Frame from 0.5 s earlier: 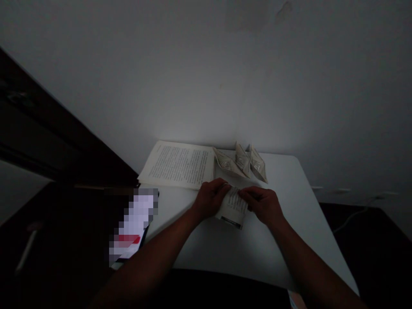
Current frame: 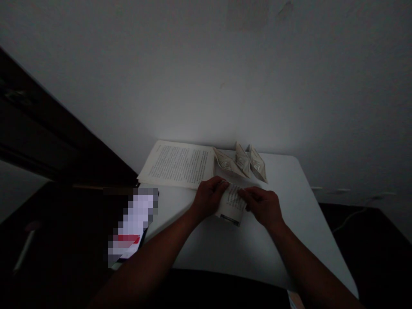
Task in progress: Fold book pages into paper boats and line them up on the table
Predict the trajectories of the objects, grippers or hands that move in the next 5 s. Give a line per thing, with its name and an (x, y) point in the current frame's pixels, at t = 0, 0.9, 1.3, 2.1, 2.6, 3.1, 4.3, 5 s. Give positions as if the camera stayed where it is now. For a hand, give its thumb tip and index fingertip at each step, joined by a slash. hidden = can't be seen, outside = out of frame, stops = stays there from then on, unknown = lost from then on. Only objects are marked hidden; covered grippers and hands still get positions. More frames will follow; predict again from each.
folded printed book page: (232, 203) (234, 201) (233, 200) (231, 193) (232, 208) (236, 212) (237, 207) (237, 206)
left hand: (227, 184)/(226, 191) (227, 183)/(227, 188) (226, 182)/(227, 186) (220, 177)/(221, 182) (219, 202)/(214, 210) (230, 212)/(234, 205) (239, 226)/(239, 224) (238, 230)/(247, 218)
right hand: (241, 192)/(240, 196) (237, 197)/(239, 201) (236, 196)/(240, 205) (233, 202)/(234, 203) (240, 206)/(239, 199) (241, 211)/(240, 202) (245, 231)/(240, 222) (245, 228)/(246, 209)

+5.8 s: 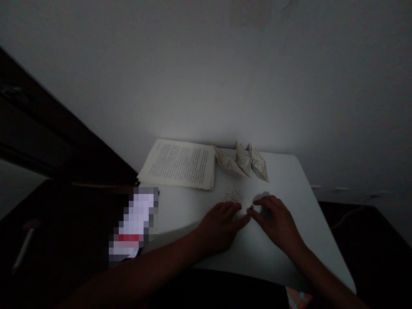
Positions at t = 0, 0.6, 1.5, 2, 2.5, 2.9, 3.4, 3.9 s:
folded printed book page: (236, 204) (237, 203) (236, 201) (239, 201) (234, 192) (233, 196) (236, 208) (242, 213)
left hand: (235, 230)/(250, 217) (236, 230)/(250, 218) (238, 230)/(251, 219) (239, 226)/(238, 223) (220, 181)/(221, 186) (222, 184)/(221, 188) (227, 197)/(226, 189) (234, 215)/(239, 207)
right hand: (251, 210)/(253, 205) (250, 199)/(252, 201) (233, 186)/(240, 191) (246, 185)/(245, 193) (256, 192)/(244, 187) (241, 199)/(241, 198) (244, 195)/(244, 191) (245, 193)/(244, 194)

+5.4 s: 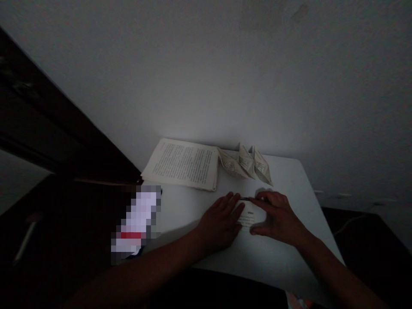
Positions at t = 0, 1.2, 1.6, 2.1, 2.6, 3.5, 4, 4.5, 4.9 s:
folded printed book page: (245, 215) (240, 217) (241, 219) (235, 211) (236, 208) (236, 212) stops
left hand: (240, 227)/(244, 207) (222, 214)/(230, 210) (228, 230)/(226, 227) (231, 227)/(228, 226) (221, 213)/(219, 217) (223, 205)/(217, 207) stops
right hand: (253, 231)/(250, 200) (257, 214)/(254, 203) (256, 226)/(254, 216) (249, 228)/(244, 221) (253, 221)/(247, 217) (248, 205)/(248, 210) (246, 204)/(249, 208) stops

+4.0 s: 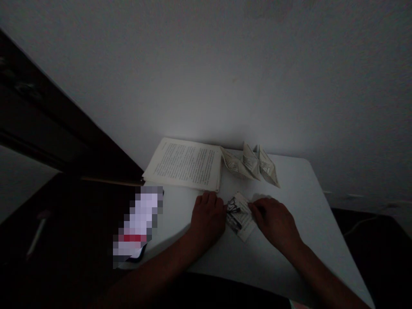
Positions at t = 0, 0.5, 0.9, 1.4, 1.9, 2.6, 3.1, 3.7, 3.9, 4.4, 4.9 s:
left hand: (225, 206)/(220, 208) (225, 207)/(220, 209) (225, 207)/(219, 208) (224, 206)/(218, 207) (234, 221)/(242, 212) (224, 221)/(234, 211) (209, 218)/(221, 210) (234, 225)/(241, 215) (236, 227)/(243, 213) stops
right hand: (251, 206)/(253, 210) (250, 206)/(255, 211) (250, 205)/(256, 211) (250, 204)/(256, 211) (250, 204)/(255, 210) (249, 204)/(255, 210) (249, 205)/(255, 211) (250, 204)/(255, 211) (249, 203)/(254, 210) (245, 210)/(252, 198) (248, 210)/(252, 195)

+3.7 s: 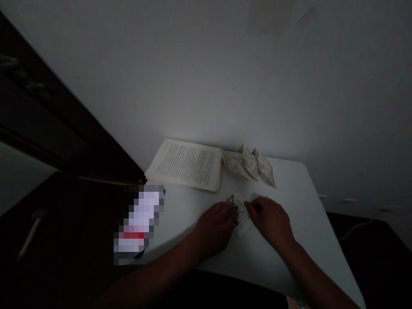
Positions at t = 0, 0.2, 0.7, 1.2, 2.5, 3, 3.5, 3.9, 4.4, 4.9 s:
folded printed book page: (240, 214) (240, 213) (241, 211) (242, 213) (242, 213) (242, 213) (242, 213) (236, 214) (237, 218) (237, 222)
left hand: (233, 224)/(240, 214) (234, 225)/(242, 212) (233, 225)/(242, 211) (233, 225)/(241, 211) (233, 225)/(240, 213) (232, 227)/(239, 212) (231, 227)/(240, 213) (232, 208)/(227, 190) (239, 198)/(230, 209) (239, 199)/(237, 207)
right hand: (248, 204)/(253, 211) (248, 203)/(252, 210) (244, 210)/(250, 198) (246, 210)/(250, 195) (265, 212)/(263, 199) (258, 213)/(256, 204) (252, 211)/(254, 203) (248, 211)/(251, 195) (243, 204)/(243, 203) (244, 206)/(242, 205)

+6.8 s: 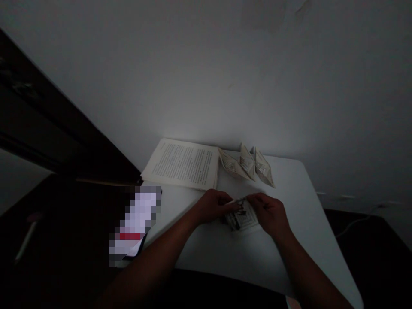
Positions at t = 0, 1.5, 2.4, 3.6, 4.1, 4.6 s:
folded printed book page: (242, 217) (243, 224) (245, 208) (239, 201) stops
left hand: (240, 209)/(235, 211) (237, 202)/(236, 209) (225, 212)/(230, 205) (226, 209)/(222, 204) (226, 203)/(221, 203) (227, 204)/(222, 203)
right hand: (248, 198)/(244, 205) (247, 216)/(246, 202) (254, 197)/(254, 186) (254, 215)/(248, 212) (257, 211)/(253, 212) (255, 207)/(258, 213)

